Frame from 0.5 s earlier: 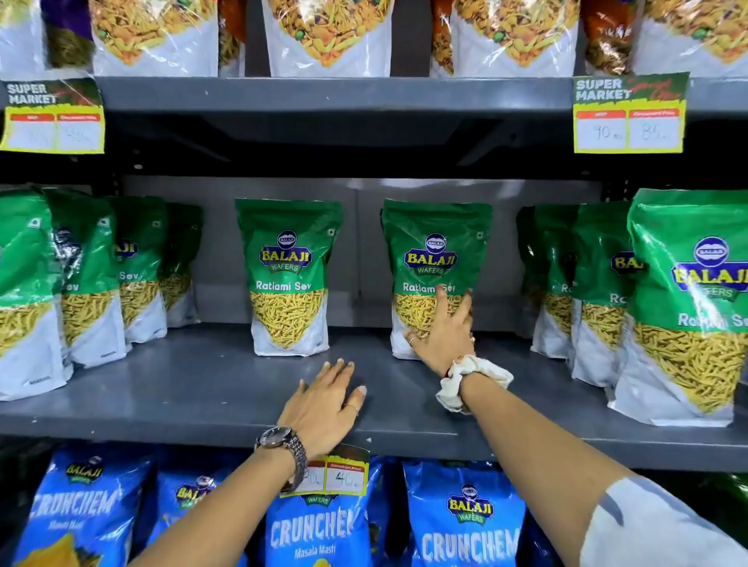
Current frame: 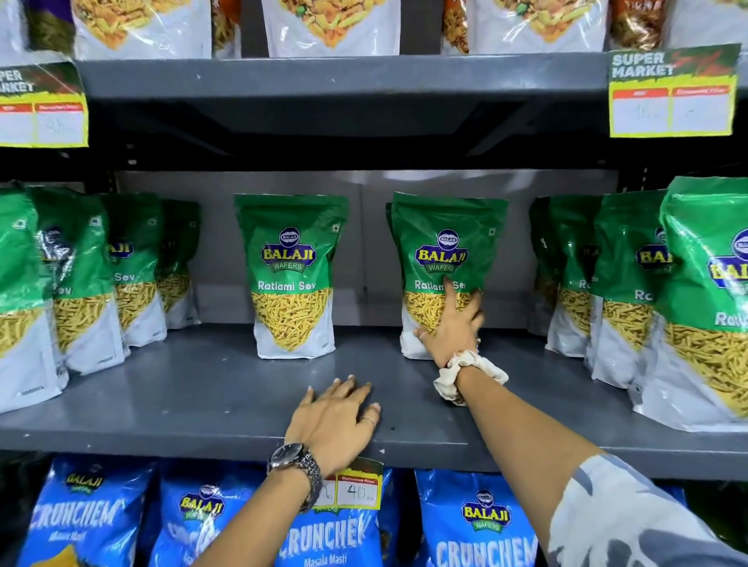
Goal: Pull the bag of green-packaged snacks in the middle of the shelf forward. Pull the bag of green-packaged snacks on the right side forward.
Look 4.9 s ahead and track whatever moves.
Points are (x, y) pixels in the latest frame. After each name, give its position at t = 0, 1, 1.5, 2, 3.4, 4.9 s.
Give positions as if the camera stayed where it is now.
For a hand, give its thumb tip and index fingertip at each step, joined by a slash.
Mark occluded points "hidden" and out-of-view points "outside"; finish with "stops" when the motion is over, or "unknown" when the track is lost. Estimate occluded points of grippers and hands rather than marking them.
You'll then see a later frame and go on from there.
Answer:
green Balaji Ratlami Sev bag: (445, 276) (488, 292) (499, 295) stops
green Balaji Ratlami Sev bag: (291, 276) (291, 276) (291, 276) (291, 276) (274, 277) (185, 302)
left hand: (377, 401)/(373, 374) (375, 401)/(372, 378) (375, 402)/(373, 379) (270, 388)/(272, 375) (135, 400)/(176, 376) (145, 400)/(177, 377)
right hand: (417, 331)/(447, 281) (457, 373)/(489, 302) (465, 380)/(500, 305) (397, 353)/(420, 301) (244, 318)/(269, 264) (135, 404)/(172, 342)

